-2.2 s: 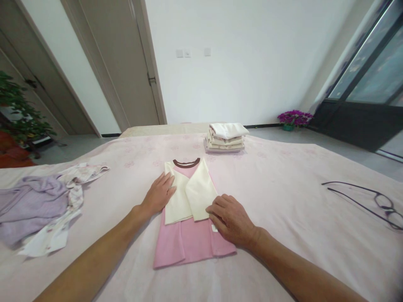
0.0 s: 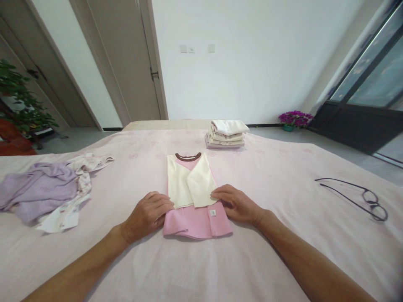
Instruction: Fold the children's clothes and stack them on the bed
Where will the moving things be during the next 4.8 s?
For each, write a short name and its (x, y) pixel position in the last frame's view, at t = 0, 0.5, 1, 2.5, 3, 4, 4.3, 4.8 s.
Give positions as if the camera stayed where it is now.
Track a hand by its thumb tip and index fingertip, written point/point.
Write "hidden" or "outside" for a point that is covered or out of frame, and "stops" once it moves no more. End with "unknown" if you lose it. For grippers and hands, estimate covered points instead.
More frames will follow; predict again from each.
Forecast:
pink shirt with cream sleeves: (193, 195) (189, 187) (188, 185) (189, 182) (190, 182) (189, 174) stops
left hand: (169, 211)/(175, 210) (164, 198)/(164, 204) (165, 188)/(163, 193) (163, 197)/(169, 192) (162, 199)/(168, 192) (167, 169)/(167, 174) (168, 170)/(165, 169) (175, 169)/(167, 172)
right hand: (220, 205)/(209, 198) (215, 192)/(213, 199) (215, 187)/(212, 178) (219, 200)/(208, 187) (217, 190)/(206, 184) (212, 168)/(210, 170) (211, 171)/(212, 167) (207, 173)/(208, 170)

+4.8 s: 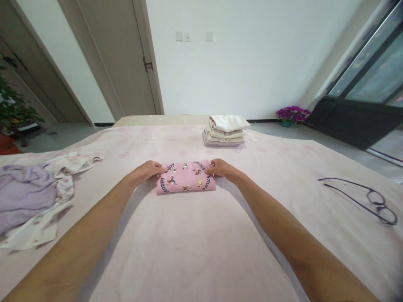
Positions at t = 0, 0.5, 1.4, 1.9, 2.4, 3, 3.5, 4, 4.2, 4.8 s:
pink shirt with cream sleeves: (186, 177) (187, 175) (187, 177) (185, 175) (190, 169) (257, 113) (234, 119) (231, 119) stops
left hand: (169, 170)/(161, 173) (157, 179)/(160, 179) (159, 182)/(159, 175) (169, 177)/(160, 164) (168, 163)/(165, 158) (165, 173)/(163, 163) (166, 175)/(168, 168) (166, 175)/(170, 171) (167, 175)/(171, 172) (158, 171)/(161, 165)
right hand: (205, 174)/(207, 171) (221, 177)/(213, 176) (213, 179)/(213, 169) (204, 178)/(203, 163) (190, 178)/(180, 166) (259, 100)/(259, 102) (231, 123)/(229, 117) (222, 127)/(221, 117) (217, 128)/(217, 118) (203, 183)/(201, 174)

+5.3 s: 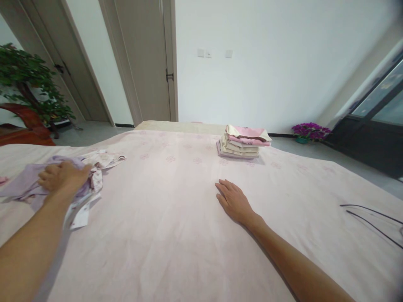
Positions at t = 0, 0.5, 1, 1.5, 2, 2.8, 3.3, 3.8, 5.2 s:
lilac ribbed pants: (43, 181) (65, 175) (192, 200) (194, 204) (200, 219) (201, 197) (266, 176) (259, 192) (224, 198)
left hand: (92, 169)/(71, 168) (81, 159)/(75, 158) (171, 187)/(169, 180) (186, 195)/(188, 191) (196, 220)/(198, 212) (206, 231)/(212, 223) (184, 194)/(187, 190) (222, 195)/(226, 176) (152, 153)/(149, 149)
right hand: (219, 195)/(216, 185) (220, 195)/(216, 185) (234, 184)/(228, 179) (227, 194)/(221, 189) (213, 209)/(206, 200) (221, 185)/(209, 179) (292, 170)/(287, 168) unknown

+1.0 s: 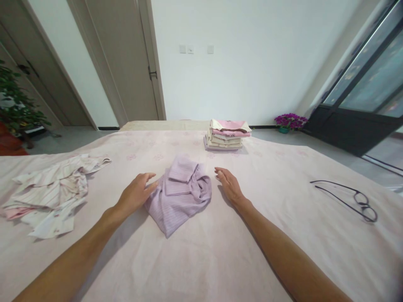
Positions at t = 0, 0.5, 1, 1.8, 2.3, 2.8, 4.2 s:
lilac ribbed pants: (180, 193) (182, 196) (187, 207) (185, 187) (244, 162) (241, 178) (209, 187)
left hand: (159, 182)/(157, 176) (172, 187)/(175, 184) (182, 209)/(184, 201) (191, 216)/(196, 208) (170, 187)/(173, 183) (209, 185)/(212, 167) (137, 151)/(134, 148)
right hand: (219, 173)/(214, 169) (213, 184)/(208, 180) (199, 198)/(193, 190) (203, 173)/(194, 170) (266, 155)/(263, 153) unknown

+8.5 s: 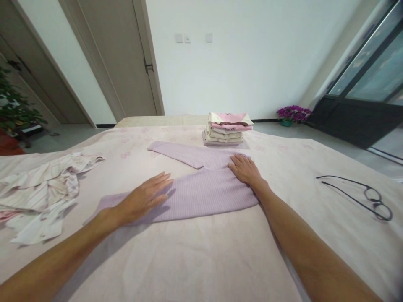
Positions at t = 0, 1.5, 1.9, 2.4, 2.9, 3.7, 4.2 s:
left hand: (165, 196)/(171, 182) (123, 224)/(135, 201) (122, 210)/(136, 197) (176, 197)/(182, 181) (153, 147)/(154, 145) (156, 144)/(152, 143) (127, 151)/(122, 148)
right hand: (230, 165)/(232, 157) (226, 187)/(225, 174) (225, 172)/(225, 166) (226, 171)/(223, 162) (232, 167)/(231, 158) (248, 161)/(254, 158) (250, 163)/(250, 162)

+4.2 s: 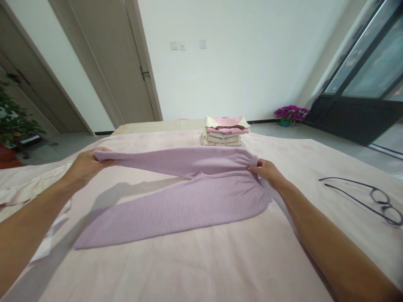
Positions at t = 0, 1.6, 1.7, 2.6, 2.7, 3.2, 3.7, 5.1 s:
lilac ribbed pants: (196, 185) (189, 178) stops
right hand: (249, 168)/(249, 166) (253, 161)/(252, 162) (251, 162)/(251, 164) (236, 174)/(235, 166) stops

